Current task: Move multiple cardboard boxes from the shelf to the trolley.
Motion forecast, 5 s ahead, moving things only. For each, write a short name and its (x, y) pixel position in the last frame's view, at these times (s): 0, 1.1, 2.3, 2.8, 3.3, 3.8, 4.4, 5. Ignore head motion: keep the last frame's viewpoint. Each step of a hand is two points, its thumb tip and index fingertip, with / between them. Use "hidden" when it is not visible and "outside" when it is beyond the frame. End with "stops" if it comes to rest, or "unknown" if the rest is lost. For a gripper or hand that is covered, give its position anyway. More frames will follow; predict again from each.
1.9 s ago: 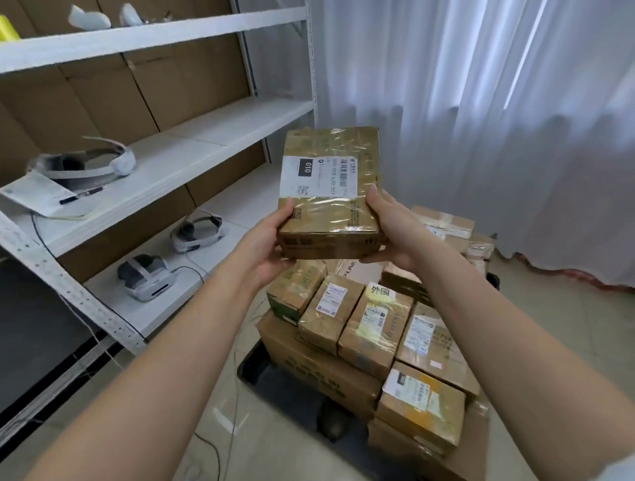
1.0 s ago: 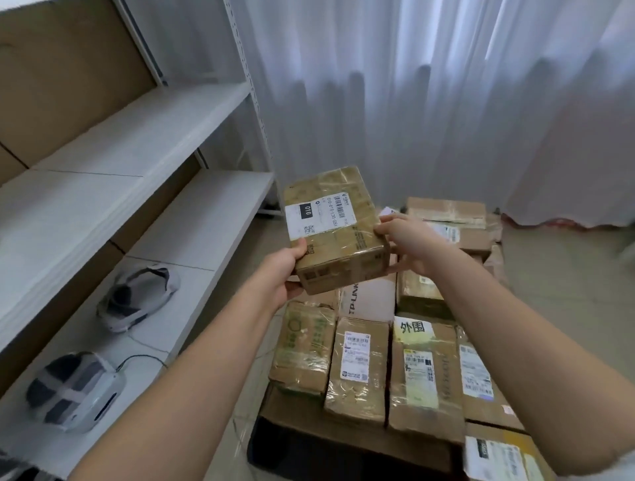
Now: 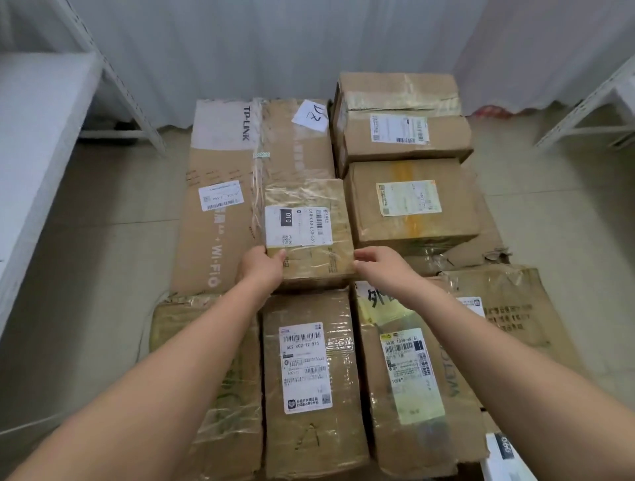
tape-wrapped cardboard box with 010 label: (308, 231) (318, 238) (327, 240) (326, 244) (341, 257) (341, 257) hidden hidden
left hand: (283, 247)/(277, 257) (285, 254)/(276, 265) (286, 263)/(278, 265) (286, 267)/(276, 266) (290, 271)/(292, 272) (431, 217)/(405, 198) unknown
right hand: (356, 260)/(353, 247) (366, 281)/(351, 256) (375, 291)/(353, 269) (375, 293)/(359, 270) (391, 282)/(378, 265) (579, 221)/(547, 187) unknown

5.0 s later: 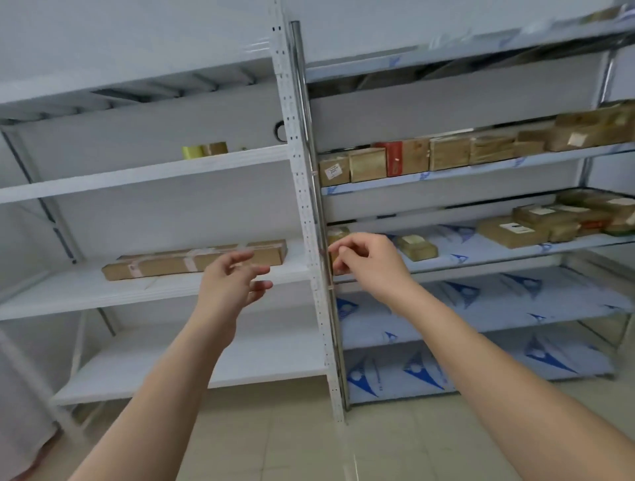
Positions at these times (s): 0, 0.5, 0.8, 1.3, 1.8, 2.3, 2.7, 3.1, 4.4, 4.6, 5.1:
narrow cardboard box with 060 label and red-edged sticker: hidden (366, 251) (366, 251) (366, 251) (365, 247) (377, 256) (377, 260) (385, 273) (260, 469) outside outside
left hand: (258, 269)/(254, 254) (354, 224)/(352, 217) (377, 208)/(374, 205) (369, 221)/(369, 221) (370, 232)/(365, 235) (374, 236)/(373, 242) (372, 240)/(373, 247) (380, 252)/(381, 255) (285, 461)/outside outside outside
right hand: (344, 248)/(329, 250) (432, 227)/(421, 227) (442, 201)/(433, 200) (416, 208)/(410, 208) (380, 234)/(377, 237) (381, 234)/(384, 245) (387, 238)/(387, 245) (389, 250)/(394, 262) (307, 410)/(298, 418) (280, 433)/(268, 447) outside

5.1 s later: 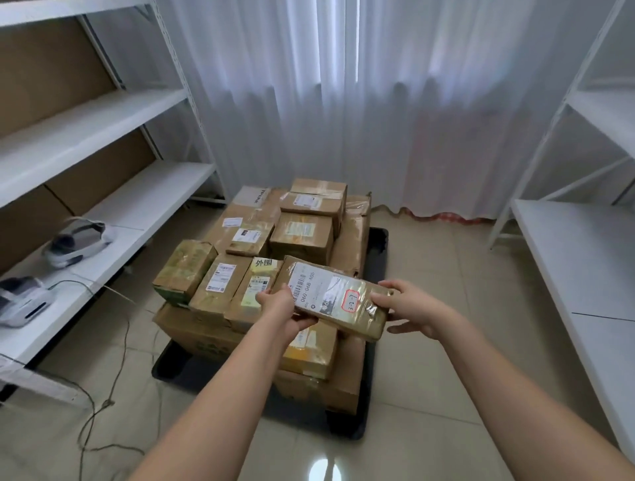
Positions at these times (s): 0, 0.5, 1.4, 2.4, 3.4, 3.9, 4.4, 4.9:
narrow cardboard box with 060 label and red-edged sticker: (330, 298) (286, 244) (286, 241) (287, 246) (311, 225) (354, 229) (341, 243) (340, 240)
left hand: (288, 290)/(275, 289) (252, 243)/(243, 245) (261, 241)/(255, 244) (262, 244)/(256, 246) (293, 208)/(293, 204) (330, 234)/(326, 230) (327, 245)/(325, 236) (324, 245)/(324, 235)
right hand: (369, 297)/(373, 290) (315, 234)/(323, 233) (302, 232)/(310, 233) (306, 245)/(312, 243) (319, 232)/(324, 225) (355, 238)/(357, 239) (342, 252)/(349, 253) (345, 250)/(354, 249)

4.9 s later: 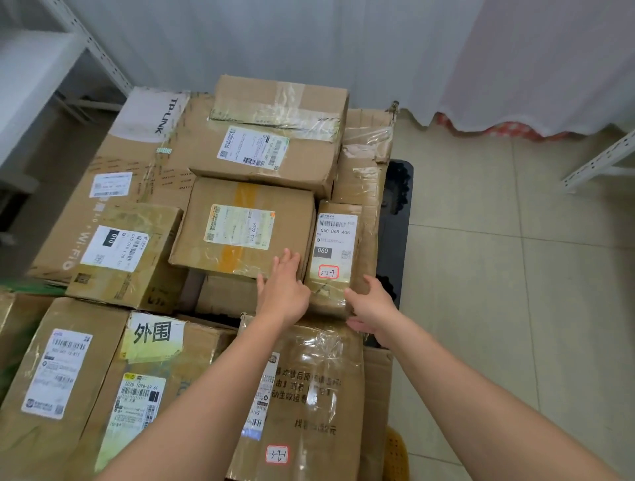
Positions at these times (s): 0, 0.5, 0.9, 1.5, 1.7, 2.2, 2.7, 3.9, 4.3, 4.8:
left hand: (296, 283)/(296, 247) (335, 277)/(337, 234) unknown
right hand: (346, 289)/(365, 272) (424, 299)/(428, 277) unknown

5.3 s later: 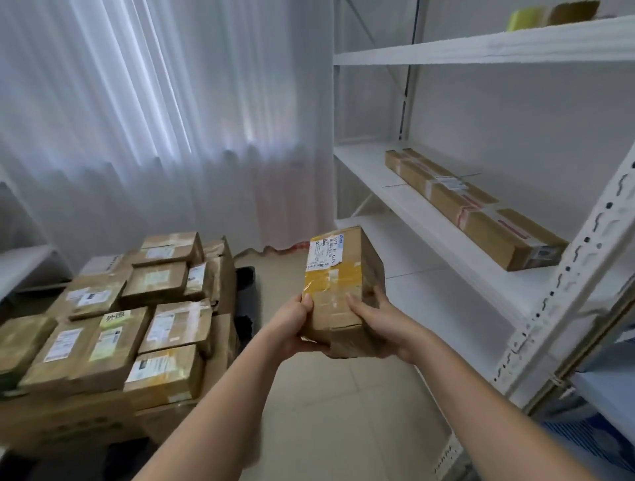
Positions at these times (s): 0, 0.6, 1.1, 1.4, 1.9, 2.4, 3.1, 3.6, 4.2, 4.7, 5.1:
small cardboard box with yellow tape band: (342, 288) (289, 238) (247, 218) (227, 211) (222, 211) (210, 236) (207, 246) stops
left hand: (310, 298)/(320, 299) (281, 238)/(276, 240) (236, 217)/(233, 220) (214, 207)/(214, 211) (211, 210)/(211, 212) (201, 237)/(200, 240) (194, 248)/(185, 246) (192, 252)/(185, 248) (194, 238)/(186, 238) (191, 217)/(189, 218) (196, 198)/(196, 197)
right hand: (343, 289)/(366, 282) (301, 238)/(299, 239) (255, 218)/(254, 220) (232, 207)/(238, 207) (228, 213)/(231, 211) (216, 238)/(220, 239) (214, 248)/(217, 242) (214, 251)/(215, 247) (214, 239)/(222, 237) (220, 214)/(222, 213) (225, 196)/(226, 194)

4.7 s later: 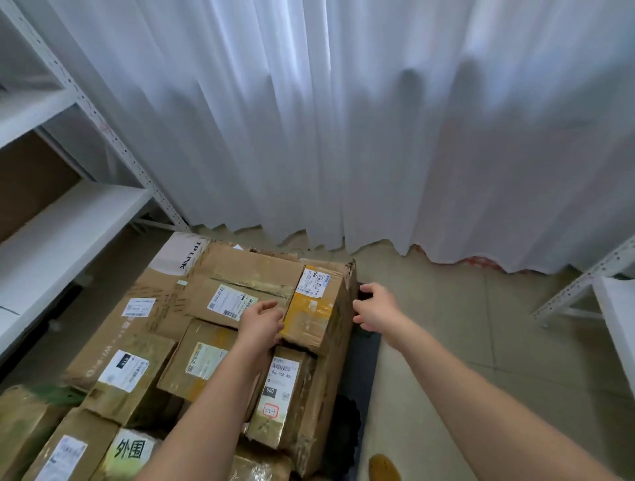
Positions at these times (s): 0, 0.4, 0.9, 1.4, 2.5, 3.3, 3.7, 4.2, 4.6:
left hand: (280, 312)/(279, 303) (282, 363)/(287, 342) unknown
right hand: (356, 304)/(361, 288) (391, 373)/(392, 342) unknown

